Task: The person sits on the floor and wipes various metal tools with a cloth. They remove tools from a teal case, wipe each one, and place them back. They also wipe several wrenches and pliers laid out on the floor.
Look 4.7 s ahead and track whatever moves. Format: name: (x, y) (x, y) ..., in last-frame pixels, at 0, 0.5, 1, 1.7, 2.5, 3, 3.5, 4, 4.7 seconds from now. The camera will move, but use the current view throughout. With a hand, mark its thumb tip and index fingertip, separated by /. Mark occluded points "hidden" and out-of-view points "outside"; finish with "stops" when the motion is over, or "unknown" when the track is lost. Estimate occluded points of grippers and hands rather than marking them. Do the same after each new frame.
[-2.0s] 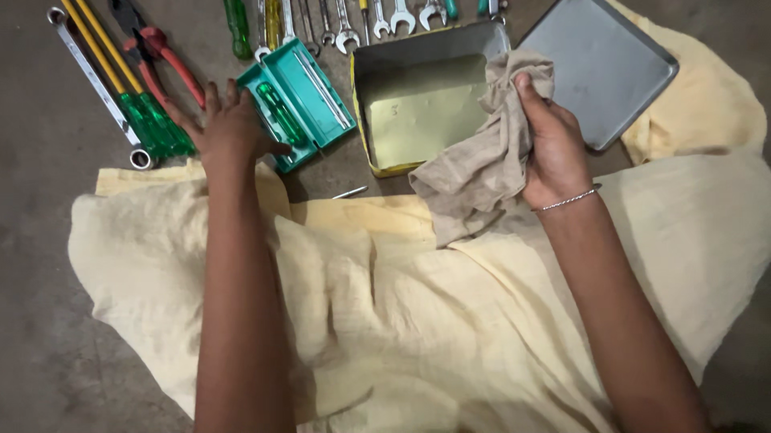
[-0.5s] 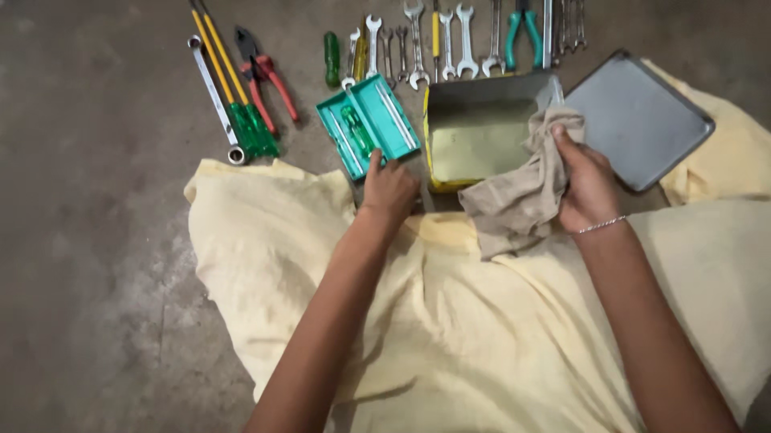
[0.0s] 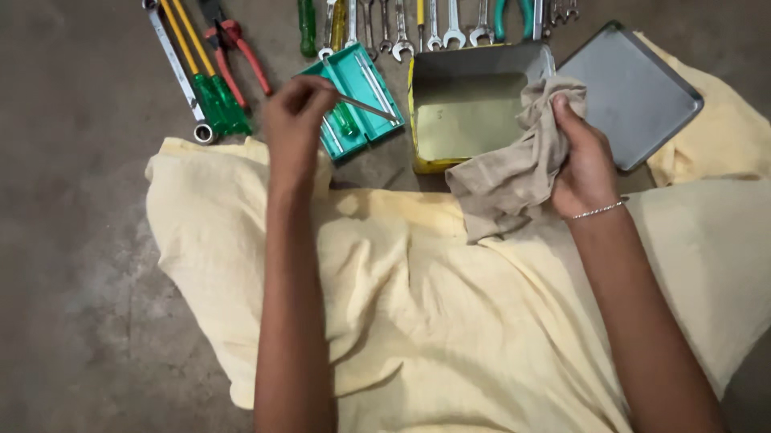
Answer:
beige wiping cloth: (516, 166) (479, 150) (441, 176) (448, 187) (477, 173) (487, 165) (489, 167) (485, 175) (472, 174)
steel screwdriver bit: (364, 107) (404, 140) (416, 112) (397, 103) (315, 124) (303, 107) (308, 116) stops
left hand: (330, 91)/(336, 92) (379, 93)/(389, 82) (401, 106)/(406, 96) (377, 85)/(386, 75) (312, 119)/(297, 110) (312, 120)/(294, 114) (305, 136)/(304, 103) (315, 152)/(293, 88) (313, 142)/(293, 81)
right hand: (562, 98)/(546, 98) (497, 115)/(487, 102) (426, 165)/(419, 149) (440, 161)/(432, 158) (469, 141)/(458, 139) (484, 131)/(473, 131) (486, 133)/(475, 134) (482, 141)/(471, 141) (468, 148)/(459, 145)

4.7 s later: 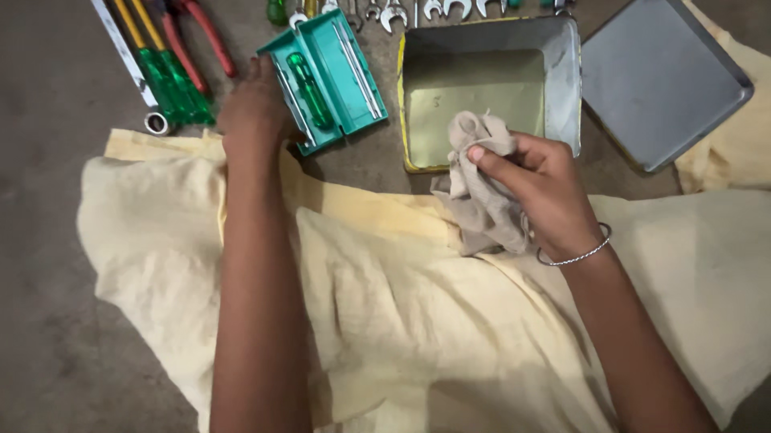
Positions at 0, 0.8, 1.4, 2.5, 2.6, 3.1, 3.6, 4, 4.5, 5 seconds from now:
beige wiping cloth: (482, 186) (479, 196) (564, 178) (600, 173) (600, 174) (585, 175) (573, 179) (580, 177) (564, 181) (399, 160)
teal plastic case: (323, 81) (323, 81) (336, 77) (327, 82) (337, 81) (355, 79) (342, 69) (342, 63) (312, 53) (415, 82)
steel screwdriver bit: (293, 103) (309, 107) (304, 94) hidden hidden hidden hidden hidden hidden hidden
left hand: (294, 133)/(267, 59) (310, 131)/(282, 52) (395, 168)/(387, 105) (323, 91)/(273, 70) (336, 75)/(295, 52) (347, 40)/outside (402, 111)/(355, 48) (356, 101)/(321, 35) (343, 66)/(284, 38) (353, 76)/(443, 58)
right hand: (479, 156)/(466, 149) (469, 164)/(459, 162) (627, 102)/(612, 97) (693, 82)/(668, 74) (685, 81)/(661, 77) (658, 87)/(638, 92) (643, 94)/(623, 97) (650, 93)/(638, 110) (625, 100)/(609, 102) (405, 198)/(424, 130)

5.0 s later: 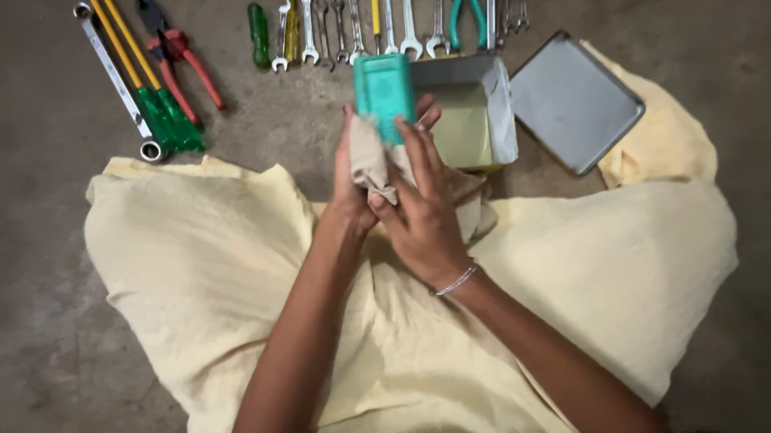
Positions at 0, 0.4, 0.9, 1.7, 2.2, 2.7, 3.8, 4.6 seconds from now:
beige wiping cloth: (376, 162) (417, 83) (438, 97) (454, 163) (372, 148) (445, 174) (389, 123) (399, 121)
teal plastic case: (385, 106) (419, 173) (427, 178) (431, 212) (412, 124) (415, 227) (388, 165) (383, 189)
left hand: (339, 105)/(406, 93) (405, 130)/(441, 130) (417, 133)/(440, 130) (440, 150)/(460, 149) (334, 126)/(407, 117) (431, 148)/(453, 147) (361, 124)/(405, 119) (365, 126)/(424, 128)
right hand: (382, 191)/(394, 140) (430, 92)/(459, 34) (447, 98)/(472, 46) (469, 105)/(488, 44) (375, 186)/(372, 132) (466, 111)/(465, 72) (383, 200)/(380, 151) (386, 180)/(408, 120)

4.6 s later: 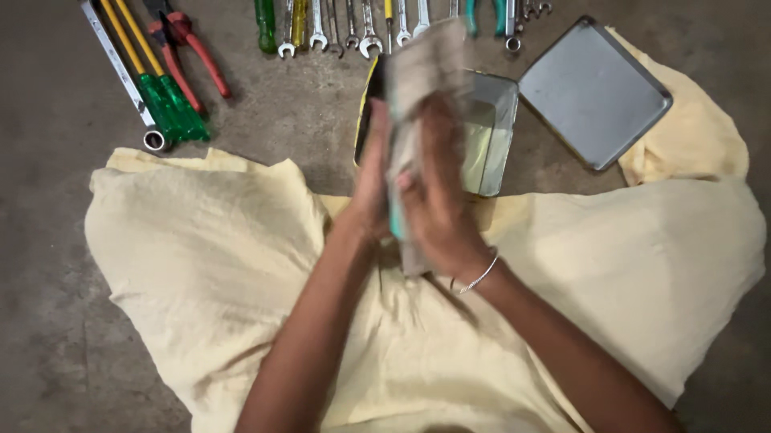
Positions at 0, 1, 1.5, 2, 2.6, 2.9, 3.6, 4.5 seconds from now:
beige wiping cloth: (419, 108) (482, 230) (573, 215) (403, 250) (503, 235) (529, 227) (511, 220) (501, 199)
teal plastic case: (398, 180) (483, 186) (491, 189) (390, 125) (246, 110) (165, 37) outside outside
left hand: (379, 112)/(442, 113) (495, 189)/(494, 152) (488, 162)/(501, 154) (335, 118)/(430, 105) (172, 86)/(219, 54) outside outside outside
right hand: (404, 174)/(429, 108) (548, 134)/(516, 143) (649, 98)/(641, 150) (372, 211)/(367, 182) (566, 128)/(555, 118) (613, 115)/(598, 108) (575, 134)/(567, 130) (556, 121)/(547, 113)

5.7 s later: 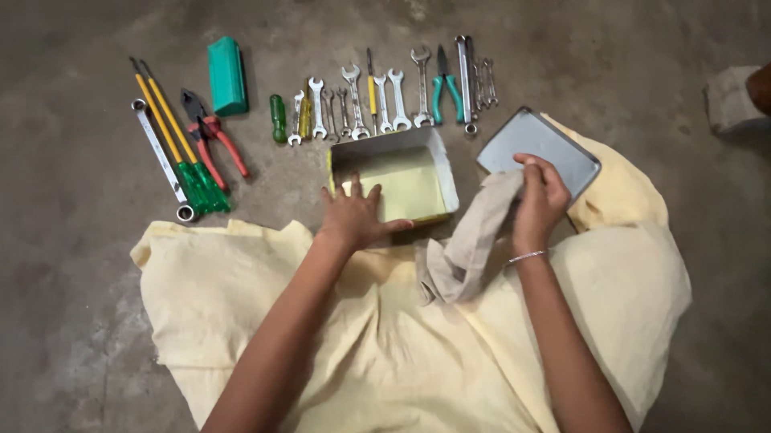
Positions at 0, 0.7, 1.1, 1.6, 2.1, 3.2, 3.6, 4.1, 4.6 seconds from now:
beige wiping cloth: (470, 243) (468, 241) (469, 239) (463, 246) (481, 246) (465, 246) (460, 237) stops
yellow tin box: (393, 180) (368, 178) (367, 172) (329, 65) outside outside stops
short dark wrench: (343, 112) (343, 112) (343, 112) (343, 112) (343, 112) (343, 112) (343, 112) (343, 112) (368, 166)
large chrome wrench: (355, 101) (355, 101) (355, 101) (355, 101) (355, 101) (355, 101) (355, 101) (355, 101) (378, 158)
wide silver wrench: (399, 100) (399, 100) (399, 100) (399, 100) (399, 100) (399, 100) (394, 90) (418, 204) (418, 204)
long steel wrench: (422, 87) (422, 87) (422, 87) (422, 87) (422, 87) (443, 218) (436, 214) stops
left hand: (412, 225)/(375, 182) (366, 232)/(349, 203) (359, 232)/(360, 211) (323, 114)/(327, 111) (301, 33)/(303, 38) (418, 259)/(415, 239) (416, 138)/(391, 109) (396, 179)/(374, 142) (404, 229)/(380, 191)
right hand: (531, 162)/(521, 157) (534, 155)/(523, 150) (529, 155)/(518, 149) (525, 161)/(514, 158) (526, 191)/(515, 188) (512, 168)/(499, 167) (513, 160)/(501, 157) (511, 154)/(499, 150) (501, 157)/(489, 155)

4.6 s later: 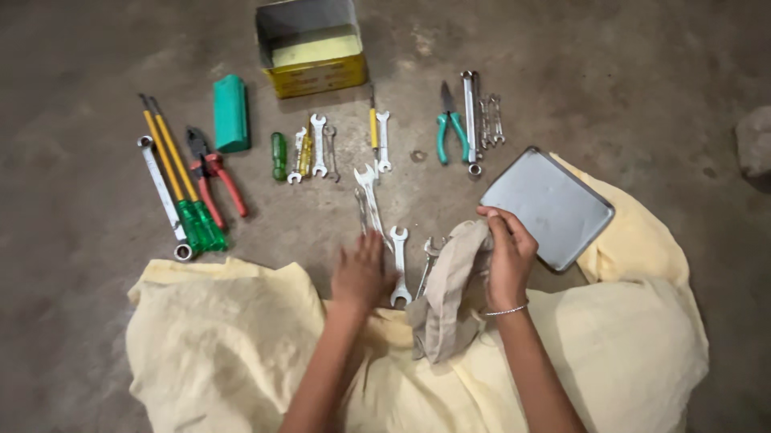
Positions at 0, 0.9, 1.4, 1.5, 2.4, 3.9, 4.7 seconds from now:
beige wiping cloth: (449, 291) (442, 290) (443, 291) (444, 300) (437, 290) (469, 294) (538, 304)
green screwdriver handle: (279, 156) (279, 156) (287, 135) (309, 126) (418, 118) (413, 298) (413, 298)
yellow tester screwdriver: (306, 150) (376, 188) (384, 233) stops
large chrome wrench: (372, 204) (408, 225) (398, 253) stops
teal-handled pliers: (449, 123) (449, 123) (449, 123) (449, 123) (449, 123) (386, 281) (343, 266)
chrome ring spanner: (471, 123) (471, 123) (471, 123) (471, 123) (471, 123) (365, 266) (337, 266)
dark ring spanner: (478, 117) (478, 117) (478, 117) (478, 117) (478, 117) (351, 247) (336, 248)
tiny silver wrench: (498, 119) (498, 119) (498, 119) (498, 119) (498, 119) (377, 224) (381, 214)
left hand: (399, 273)/(376, 233) (406, 213)/(383, 187) (338, 150)/(303, 122) (374, 139)/(346, 110) (430, 138)/(426, 116) (390, 227)/(360, 204) (447, 316)/(468, 268)
right hand: (494, 214)/(483, 210) (478, 217)/(468, 212) (492, 220)/(482, 214) (491, 221)/(480, 216) (479, 219)/(470, 216) (532, 231)/(522, 223) (671, 241)/(656, 226)

